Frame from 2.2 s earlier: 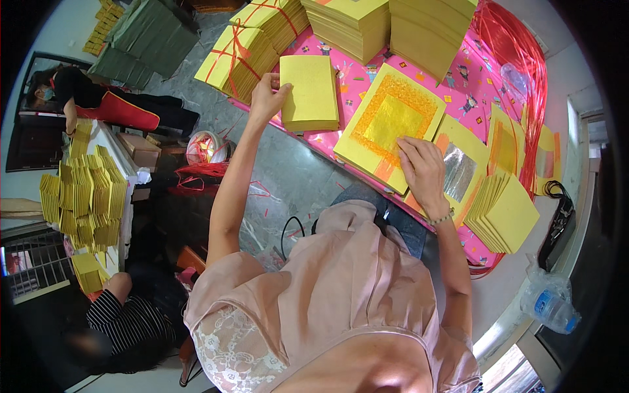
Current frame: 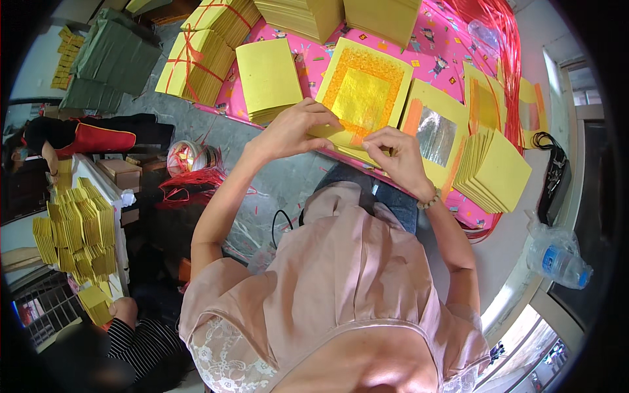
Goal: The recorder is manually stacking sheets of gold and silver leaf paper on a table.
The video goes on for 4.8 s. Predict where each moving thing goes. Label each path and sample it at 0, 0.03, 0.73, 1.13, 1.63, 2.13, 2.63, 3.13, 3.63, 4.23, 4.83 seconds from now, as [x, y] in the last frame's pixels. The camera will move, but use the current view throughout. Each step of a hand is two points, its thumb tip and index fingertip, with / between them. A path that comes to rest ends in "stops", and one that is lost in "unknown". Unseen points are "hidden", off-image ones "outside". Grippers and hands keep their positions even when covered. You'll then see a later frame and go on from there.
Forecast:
yellow gold-leaf paper bunch: [362, 98] [362, 98] [362, 98] [361, 98] [363, 81] [366, 78] [362, 79] [362, 79] [363, 79] [364, 80] [365, 74]
left hand: [329, 150]/[335, 125] [329, 150]/[335, 125] [326, 147]/[335, 124] [334, 131]/[340, 114] [360, 120]/[375, 90] [374, 118]/[381, 81] [373, 117]/[381, 82] [373, 117]/[380, 84] [373, 119]/[379, 88] [373, 123]/[379, 88] [363, 129]/[365, 89]
right hand: [367, 147]/[366, 144] [367, 146]/[366, 144] [367, 145]/[365, 144] [366, 147]/[369, 137] [390, 73]/[395, 68] [383, 54]/[386, 47] [370, 57]/[372, 51] [369, 58]/[371, 52] [371, 60]/[373, 48] [372, 139]/[379, 101] [365, 132]/[374, 94]

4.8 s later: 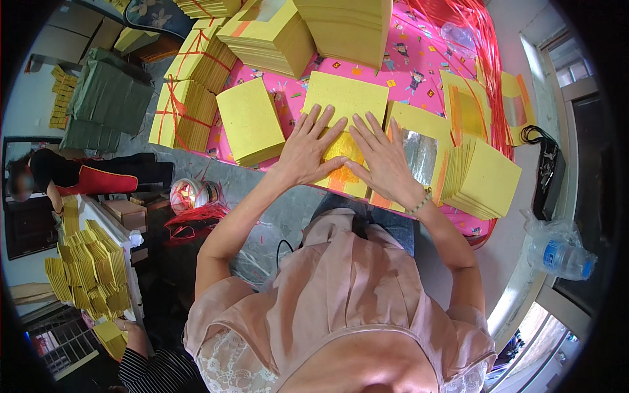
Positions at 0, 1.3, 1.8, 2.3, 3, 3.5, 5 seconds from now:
yellow gold-leaf paper bunch: [345, 101] [344, 98] [323, 96] [252, 112] [255, 116] stops
yellow gold-leaf paper bunch: [343, 157] [343, 157] [343, 157] [343, 157] [343, 157] [343, 157] [326, 137]
left hand: [346, 160]/[344, 119] [343, 136]/[333, 124] [297, 104]/[301, 97] [227, 108]/[224, 103] [232, 110]/[217, 104] [233, 116]/[218, 108] [244, 105]/[231, 91]
right hand: [348, 162]/[353, 123] [363, 132]/[364, 120] [357, 144]/[355, 131] [359, 153]/[354, 142] [360, 153]/[355, 143] [362, 152]/[354, 142] [355, 180]/[356, 165]

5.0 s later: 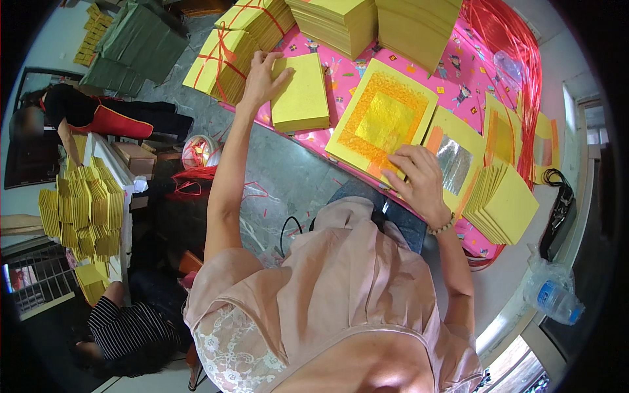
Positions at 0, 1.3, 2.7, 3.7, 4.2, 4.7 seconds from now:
yellow gold-leaf paper bunch: [384, 119] [387, 123] [395, 97] stops
left hand: [291, 71]/[280, 54] [362, 169]/[367, 149] [391, 145]/[406, 114] [397, 139]/[407, 107] stops
right hand: [390, 170]/[395, 157] [388, 169]/[390, 168] [419, 90]/[422, 88] [402, 83]/[406, 80] [407, 95]/[413, 79] [394, 151]/[406, 118]

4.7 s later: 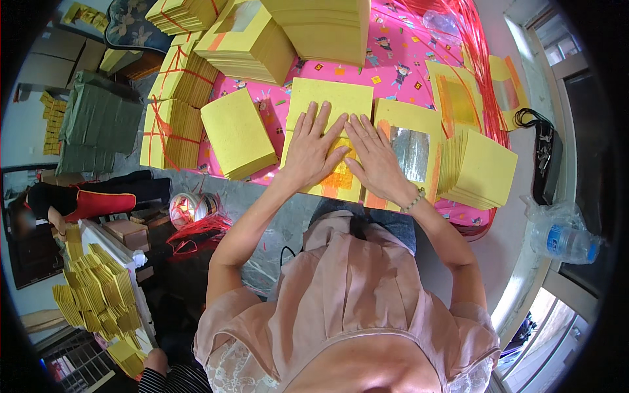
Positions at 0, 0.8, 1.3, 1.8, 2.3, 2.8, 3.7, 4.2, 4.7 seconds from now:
yellow gold-leaf paper bunch: [331, 106] [332, 105] [333, 105] [334, 103] [331, 101] [319, 98] [242, 125] stops
yellow gold-leaf paper bunch: [338, 173] [338, 173] [338, 173] [338, 173] [338, 173] [338, 173] [338, 173] [338, 173] [318, 145]
right hand: [348, 160]/[348, 124] [346, 167]/[342, 132] [352, 168]/[350, 132] [357, 161]/[352, 131] [355, 132]/[355, 120] [339, 150]/[335, 138] [357, 157]/[348, 144] [358, 158]/[348, 145] [343, 196]/[346, 175]

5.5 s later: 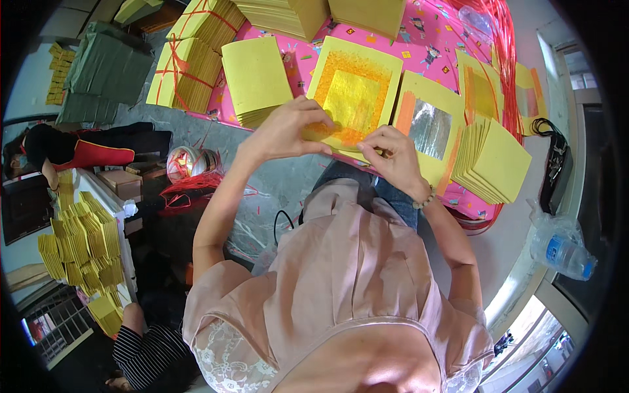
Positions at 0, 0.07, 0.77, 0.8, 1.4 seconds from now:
yellow gold-leaf paper bunch: [352, 97] [353, 98] [354, 94] [355, 94] [358, 62]
left hand: [325, 141]/[326, 121] [328, 149]/[331, 128] [334, 150]/[333, 130] [334, 149]/[333, 131] [349, 119]/[355, 94]
right hand: [362, 148]/[363, 146] [362, 147]/[363, 146] [362, 143]/[364, 145] [362, 143]/[364, 144] [384, 85]/[388, 83]

